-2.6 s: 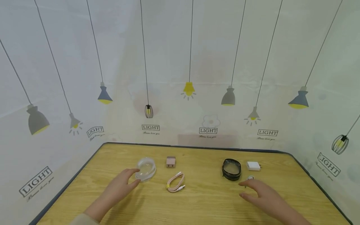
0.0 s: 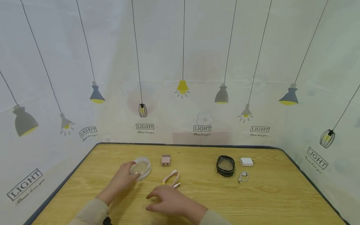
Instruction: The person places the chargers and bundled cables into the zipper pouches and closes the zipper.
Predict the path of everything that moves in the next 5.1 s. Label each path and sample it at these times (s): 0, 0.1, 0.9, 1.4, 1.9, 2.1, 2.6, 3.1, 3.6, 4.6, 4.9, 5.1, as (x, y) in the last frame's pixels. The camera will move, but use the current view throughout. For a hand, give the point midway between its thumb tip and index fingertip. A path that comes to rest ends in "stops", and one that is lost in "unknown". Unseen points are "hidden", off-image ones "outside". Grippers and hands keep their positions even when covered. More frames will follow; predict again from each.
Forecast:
clear zipper pouch with white trim: (141, 168) (141, 168) (141, 168) (141, 167) (142, 169) (142, 170) (141, 174) (141, 176) (140, 176) (141, 174) stops
left hand: (140, 166) (139, 166) (141, 165) (140, 165) (142, 166) (141, 167) (140, 170) (139, 170) (133, 173) (140, 172) (139, 170) (138, 169)
right hand: (149, 198) (147, 198) (138, 188) (140, 187) (141, 184) (141, 182) (142, 177) stops

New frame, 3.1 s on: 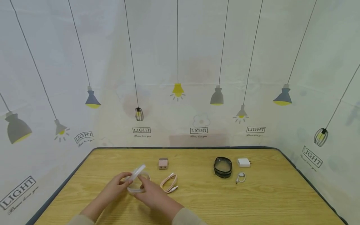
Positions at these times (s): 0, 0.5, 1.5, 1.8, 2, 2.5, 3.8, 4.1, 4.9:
right hand: (138, 181) (136, 181) (138, 180) (138, 181) (138, 182) (138, 185) (166, 189) (172, 183) (175, 180)

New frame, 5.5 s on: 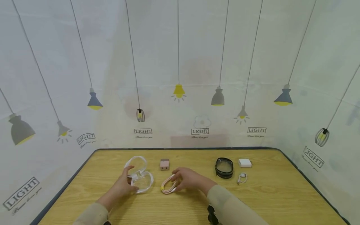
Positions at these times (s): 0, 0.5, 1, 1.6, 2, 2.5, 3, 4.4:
bundled pink cable with yellow tie: (169, 184) (170, 185) (170, 185) (170, 185) (166, 183) (160, 178) (150, 175) (141, 181)
right hand: (174, 183) (176, 183) (176, 182) (178, 179) (176, 176) (170, 172) (161, 170) (151, 176)

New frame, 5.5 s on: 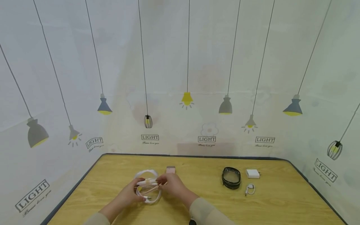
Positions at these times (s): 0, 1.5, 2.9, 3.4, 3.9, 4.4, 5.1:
right hand: (159, 182) (161, 186) (161, 186) (159, 186) (159, 187) (164, 180) (174, 170)

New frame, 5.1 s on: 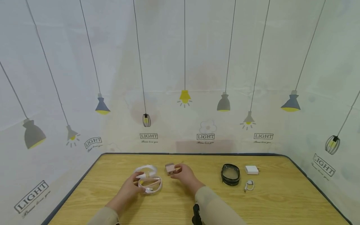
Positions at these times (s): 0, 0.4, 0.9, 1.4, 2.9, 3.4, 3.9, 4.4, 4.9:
pink charger: (170, 169) (171, 169) (170, 169) (171, 170) (158, 182) (152, 181) stops
right hand: (173, 169) (174, 166) (172, 164) (175, 166) (164, 177) (158, 177) stops

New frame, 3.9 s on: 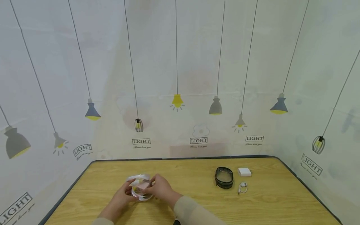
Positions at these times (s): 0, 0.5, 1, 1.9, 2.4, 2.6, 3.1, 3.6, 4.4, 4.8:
right hand: (149, 184) (149, 184) (149, 184) (149, 182) (149, 184) (149, 184) (153, 180) (155, 173) (148, 180) (149, 180)

